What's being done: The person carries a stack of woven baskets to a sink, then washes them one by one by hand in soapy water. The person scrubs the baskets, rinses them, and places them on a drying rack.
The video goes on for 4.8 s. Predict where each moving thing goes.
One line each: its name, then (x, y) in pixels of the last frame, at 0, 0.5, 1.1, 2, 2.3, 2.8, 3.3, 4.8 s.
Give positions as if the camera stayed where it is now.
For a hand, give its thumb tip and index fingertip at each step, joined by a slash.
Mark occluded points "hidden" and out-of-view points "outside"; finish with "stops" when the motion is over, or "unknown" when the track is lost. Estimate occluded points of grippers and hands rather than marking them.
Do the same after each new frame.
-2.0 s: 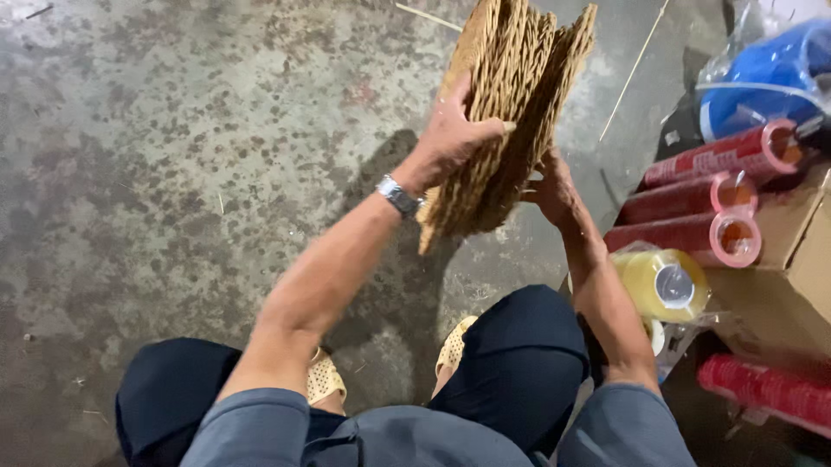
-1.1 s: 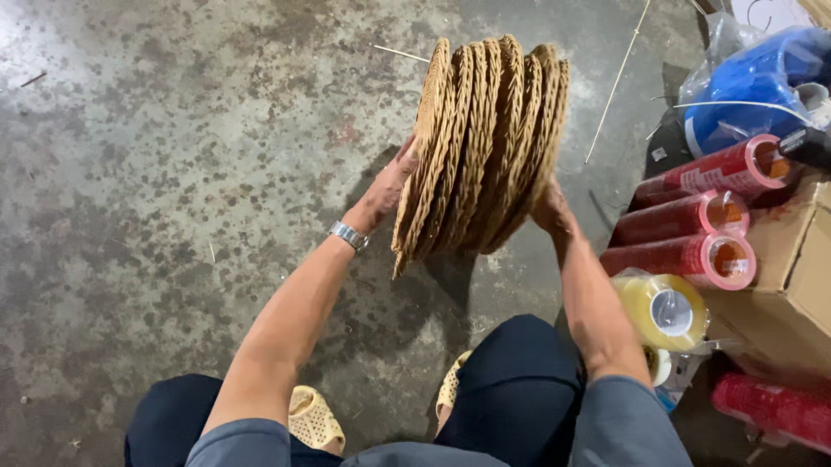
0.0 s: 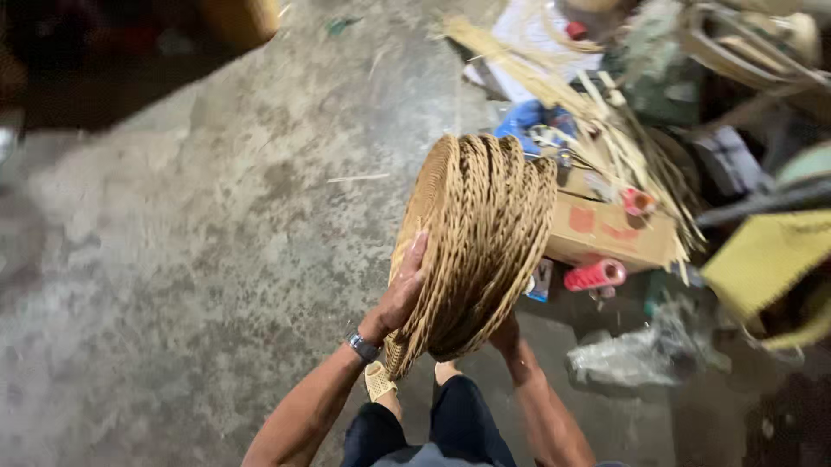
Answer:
stack of round woven lids with loop handle: (444, 240) (523, 261) (666, 415) outside outside outside outside hidden
stack of round flat woven trays: (509, 253) (573, 312) outside outside outside outside outside hidden
left hand: (423, 273)/(424, 233) (499, 274)/(513, 242) (629, 418)/(670, 399) outside outside outside outside unknown
right hand: (479, 294)/(475, 276) (540, 331)/(540, 304) outside outside outside outside outside unknown

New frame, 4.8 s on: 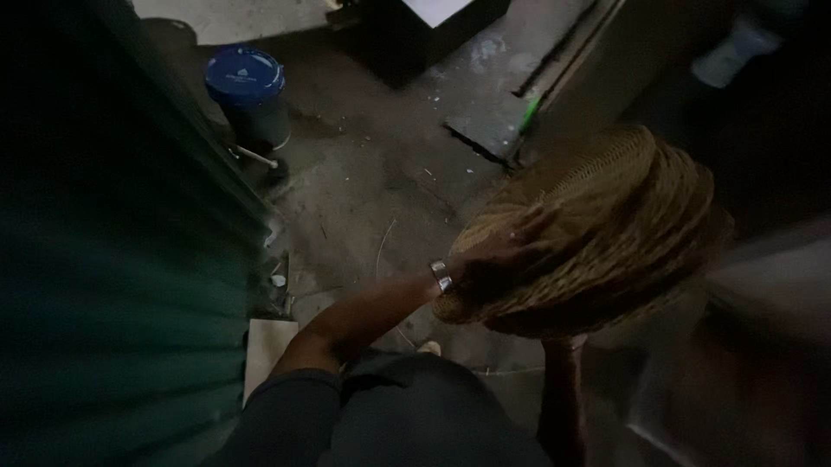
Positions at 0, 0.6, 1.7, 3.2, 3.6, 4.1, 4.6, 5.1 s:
stack of round woven lids with loop handle: (558, 223) (614, 91) outside outside outside outside (481, 0) (479, 6)
stack of round flat woven trays: (636, 266) (710, 89) outside outside outside outside outside outside
left hand: (529, 258)/(545, 228) (597, 104)/(616, 73) outside outside outside outside (494, 1)/outside (459, 13)/(439, 25)
right hand: (581, 288)/(570, 279) (632, 167)/(616, 168) outside outside outside outside (514, 6)/(518, 15) outside

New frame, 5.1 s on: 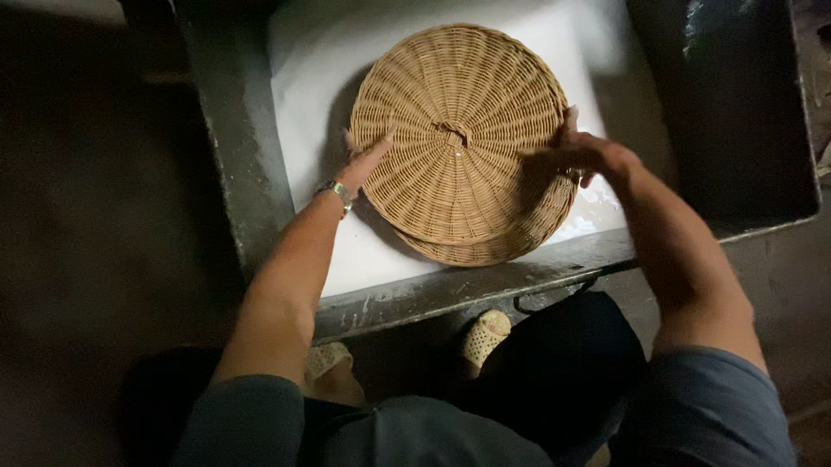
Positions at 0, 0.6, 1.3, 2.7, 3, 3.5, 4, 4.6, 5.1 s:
stack of round woven lids with loop handle: (460, 135) (465, 120) (472, 107) (565, 0) (545, 13) (546, 40) (496, 88) (494, 92) (487, 93)
stack of round flat woven trays: (478, 253) (478, 253) (478, 253) (477, 113) (477, 98) (467, 128) (431, 184) (433, 205) (433, 205)
left hand: (391, 137)/(342, 131) (390, 124)/(357, 109) (396, 123)/(364, 114) (410, 139)/(385, 147) (411, 138)/(410, 129) (405, 131)/(405, 132) (377, 129)/(386, 137) (404, 123)/(370, 135) (419, 138)/(372, 148)
right hand: (533, 146)/(573, 116) (523, 138)/(552, 115) (591, 142)/(566, 105) (635, 18)/(624, 22) (612, 33)/(601, 30) (641, 42)/(631, 32) (491, 126)/(510, 72) (541, 112)/(562, 93) (558, 123)/(549, 115)

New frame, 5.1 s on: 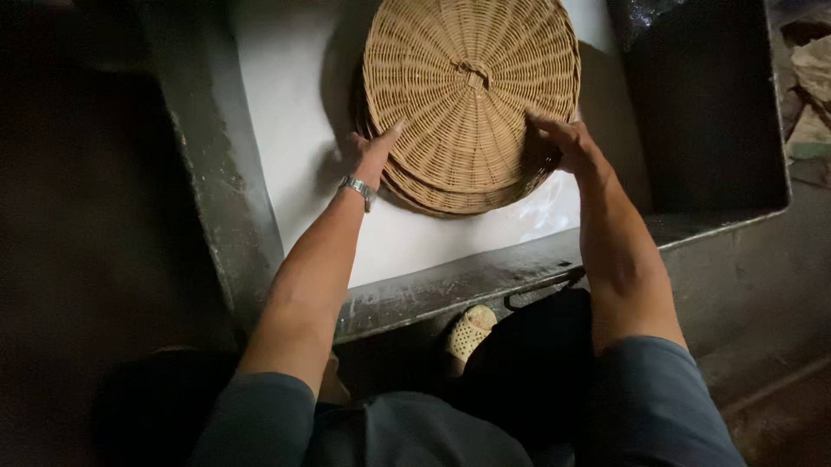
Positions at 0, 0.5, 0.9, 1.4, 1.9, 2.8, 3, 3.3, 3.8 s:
stack of round woven lids with loop handle: (471, 82) (461, 70) (514, 28) (494, 24) stops
stack of round flat woven trays: (435, 208) (435, 208) (435, 208) (434, 116) (425, 144) (422, 144) (419, 146) (419, 146) (403, 131)
left hand: (399, 128)/(349, 138) (382, 98)/(384, 90) (398, 12)/outside (367, 119)/(336, 131) (364, 158)/(352, 157) (369, 156)/(346, 175) (367, 155)/(365, 157) (365, 157)/(371, 152) (336, 111)/(330, 111)
right hand: (543, 114)/(534, 106) (560, 88)/(540, 93) (634, 56)/(603, 90) (492, 147)/(509, 115) (430, 191)/(428, 128) (417, 178)/(414, 117) (417, 179)/(408, 117) (443, 135)/(441, 88) (438, 93)/(443, 82)

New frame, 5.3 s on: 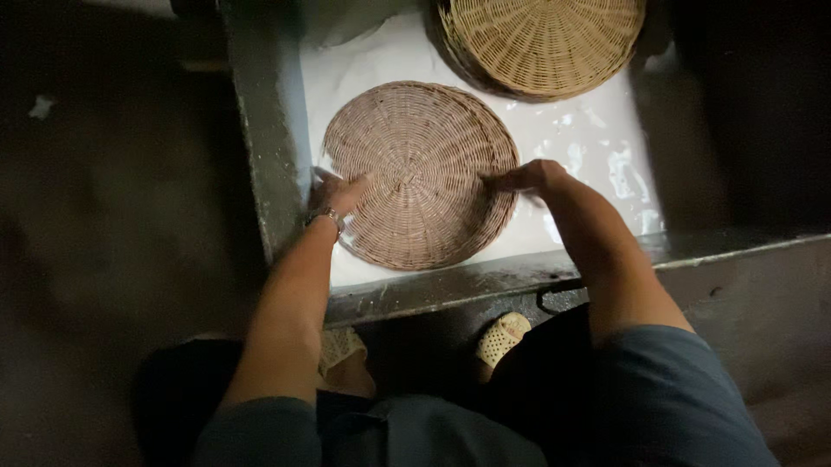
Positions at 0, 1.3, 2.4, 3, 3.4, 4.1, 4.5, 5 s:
stack of round flat woven trays: (419, 175) (444, 170) (438, 167) (446, 167) (445, 171) (475, 124) (491, 75) (559, 80)
left hand: (375, 176)/(319, 169) (390, 171)/(340, 166) (385, 173)/(372, 175) (383, 173)/(381, 174) (380, 170)/(384, 167) (450, 114)/(412, 86) (526, 87)/(456, 66) (317, 227)/(310, 237)
right hand: (488, 182)/(496, 179) (484, 176)/(497, 144) (443, 226)/(429, 157) (514, 158)/(516, 157) (510, 169)/(514, 172) (506, 147)/(501, 147) (487, 183)/(519, 164) (592, 108)/(602, 114)

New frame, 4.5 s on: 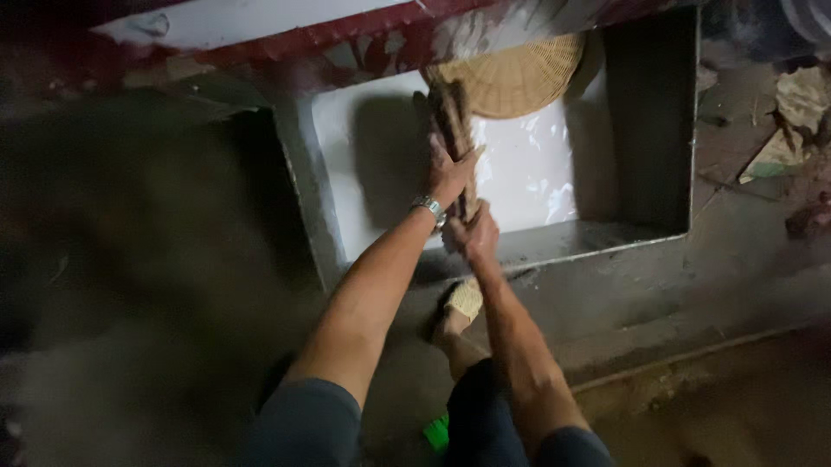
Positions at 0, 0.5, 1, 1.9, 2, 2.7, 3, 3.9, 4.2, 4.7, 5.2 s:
stack of round flat woven trays: (454, 145) (491, 170) (533, 195) (581, 243) (583, 246) (614, 251) (613, 247) outside hidden hidden hidden
left hand: (478, 151)/(432, 130) (348, 251)/(340, 251) (382, 239)/(369, 229) (431, 281)/(446, 259) (437, 283)/(450, 263) (450, 301)/(446, 281) (451, 299)/(449, 280) (409, 271)/(434, 282) (396, 262)/(418, 270) (364, 217)/(384, 231) (241, 160)/(287, 183)
right hand: (450, 222)/(471, 205) (507, 191)/(514, 191) (573, 233)/(575, 224) (672, 356)/(693, 316) (670, 345)/(673, 316) (700, 365)/(700, 331) (696, 352)/(692, 320) unknown

